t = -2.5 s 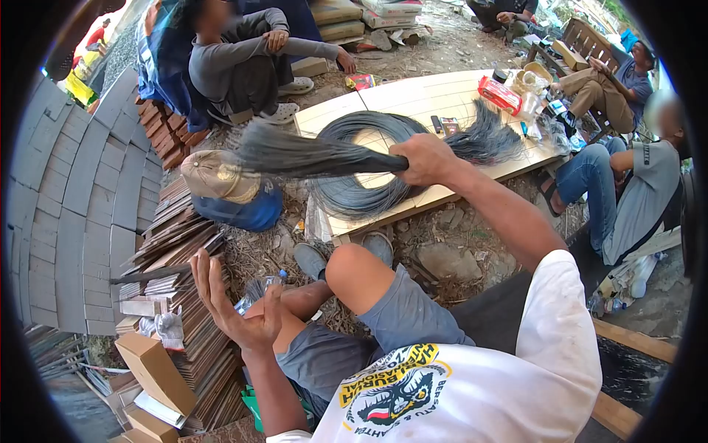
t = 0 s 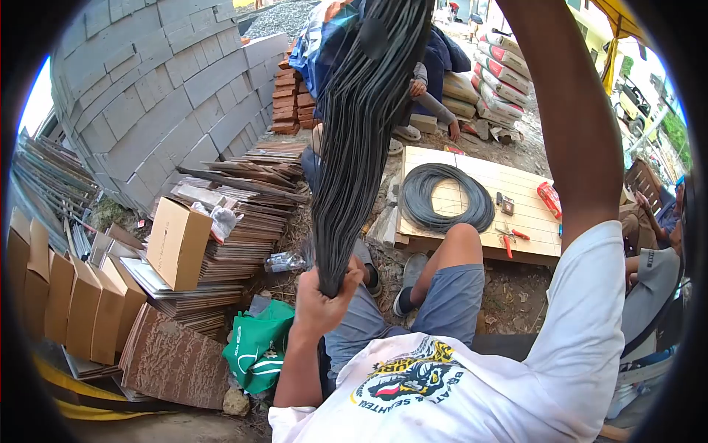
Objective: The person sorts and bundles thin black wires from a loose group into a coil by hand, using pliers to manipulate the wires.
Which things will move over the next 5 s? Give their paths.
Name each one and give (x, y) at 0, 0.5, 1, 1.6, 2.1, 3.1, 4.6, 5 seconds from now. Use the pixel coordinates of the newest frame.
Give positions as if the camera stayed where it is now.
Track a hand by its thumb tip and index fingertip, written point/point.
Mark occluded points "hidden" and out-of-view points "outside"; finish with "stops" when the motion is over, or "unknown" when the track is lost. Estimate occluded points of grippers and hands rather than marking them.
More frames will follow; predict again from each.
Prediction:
bundle of straight black wires: hidden (449, 279) (464, 279) (451, 268) (441, 262) (457, 256) (448, 246) (464, 246)

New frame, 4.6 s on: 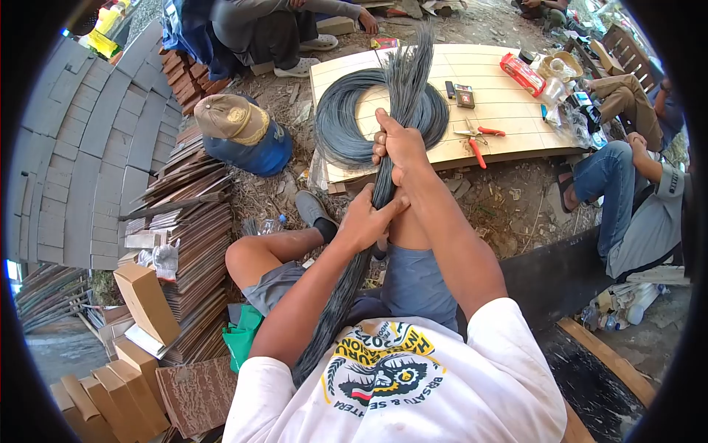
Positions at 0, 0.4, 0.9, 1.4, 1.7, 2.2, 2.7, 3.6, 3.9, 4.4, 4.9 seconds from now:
bundle of straight black wires: (374, 210) (399, 202) (418, 209) (427, 221) (435, 225) (459, 206) (474, 219) (469, 193) (469, 194) (464, 193) (448, 192)
left hand: (405, 201)/(391, 203) (411, 217)/(395, 223) (432, 227)/(413, 223) (473, 179)/(443, 177) (478, 184)/(452, 180) (524, 141)/(513, 141) (533, 166)/(520, 171) (503, 132)/(497, 133) (506, 129)/(501, 127) (497, 127)/(493, 131) (480, 123)/(473, 125)
right hand: (378, 110)/(383, 129) (420, 86)/(413, 98) (458, 96)/(461, 108) (484, 78)/(475, 90) (483, 71)/(487, 82) (500, 64)/(502, 75) (510, 78)/(518, 90) (468, 79)/(478, 86) (470, 74)/(478, 92) (465, 71)/(475, 83) (477, 70)/(478, 81)

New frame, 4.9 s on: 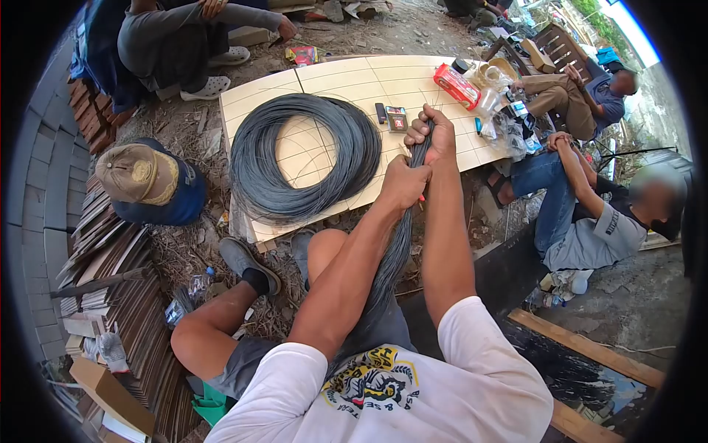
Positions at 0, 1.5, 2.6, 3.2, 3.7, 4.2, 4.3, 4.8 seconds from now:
bundle of straight black wires: (396, 249) (367, 343) (311, 388) (360, 361) (360, 408) outside outside (560, 415)
left hand: (429, 172)/(420, 171) (348, 388)/(323, 343) (301, 439)/(283, 436) (335, 406)/(314, 402) unknown
right hand: (426, 104)/(427, 117) (426, 223)/(426, 249) (416, 151)/(427, 175) (582, 12)/(580, 25) unknown

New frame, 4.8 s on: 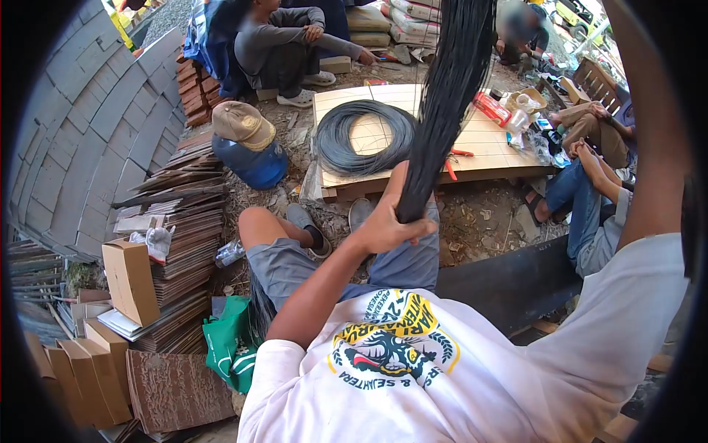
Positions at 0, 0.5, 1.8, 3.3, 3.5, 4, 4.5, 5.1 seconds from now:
bundle of straight black wires: (454, 78) (405, 101) (296, 325) (361, 275) (368, 262) (374, 255) (374, 248) (384, 226)
left hand: (433, 228)/(428, 215) (510, 285)/(508, 258) (226, 372)/(219, 352) (334, 316)/(311, 281) (359, 292)/(344, 274) (364, 284)/(355, 266) (365, 276)/(354, 265) (387, 247)/(376, 248)

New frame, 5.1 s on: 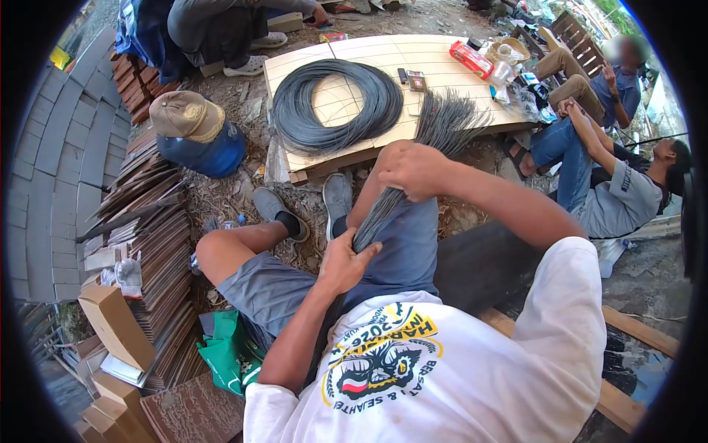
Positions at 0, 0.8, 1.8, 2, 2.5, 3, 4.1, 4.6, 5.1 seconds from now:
bundle of straight black wires: (374, 221) (375, 217) (370, 178) (372, 167) (371, 171) (358, 178) (348, 200) (341, 175) (350, 169)
left hand: (380, 247)/(367, 248) (393, 259)/(396, 243) (396, 199)/(379, 201) (401, 172)/(384, 182) (394, 167)/(379, 169) (397, 118)/(387, 123) (367, 99)/(352, 113) (353, 122)/(342, 126) (370, 113)/(360, 120)
right hand: (401, 193)/(389, 183) (373, 178)/(368, 169) (403, 85)/(397, 78) (401, 80)/(401, 77) (402, 89)/(406, 87) (465, 81)/(438, 27) (348, 51)/(351, 60) (321, 68)/(325, 79) (358, 40)/(358, 52)

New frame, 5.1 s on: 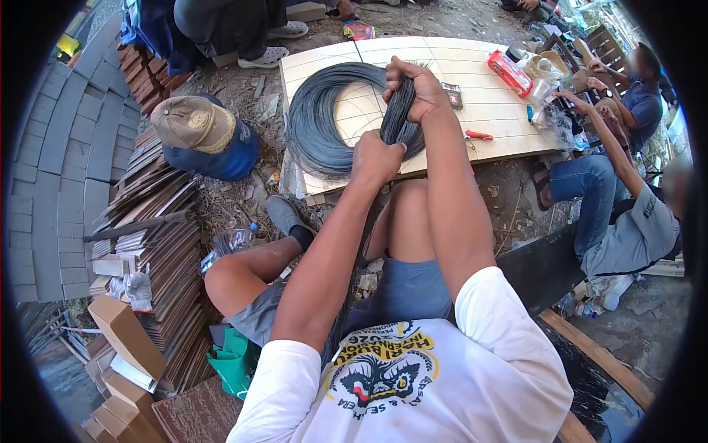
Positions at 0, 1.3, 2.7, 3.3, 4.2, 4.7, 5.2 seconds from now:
bundle of straight black wires: (374, 210) (383, 259) (323, 409) (348, 243) (382, 227) (401, 236) (407, 239)
short thin tie wire: hidden hidden (202, 275) (188, 199) (418, 169) (431, 172) (435, 170)
left hand: (401, 145)/(389, 150) (420, 197)/(412, 193) (338, 222)/(340, 226) (343, 173)/(348, 176) (398, 151)/(407, 191) (415, 163)/(433, 204) (426, 169)/(441, 191)
right hand: (393, 53)/(393, 68) (409, 80)/(407, 92) (203, 269)/(194, 270) (192, 208)/(192, 200) (429, 174)/(423, 166) (423, 177)/(410, 172) (422, 171)/(412, 161)

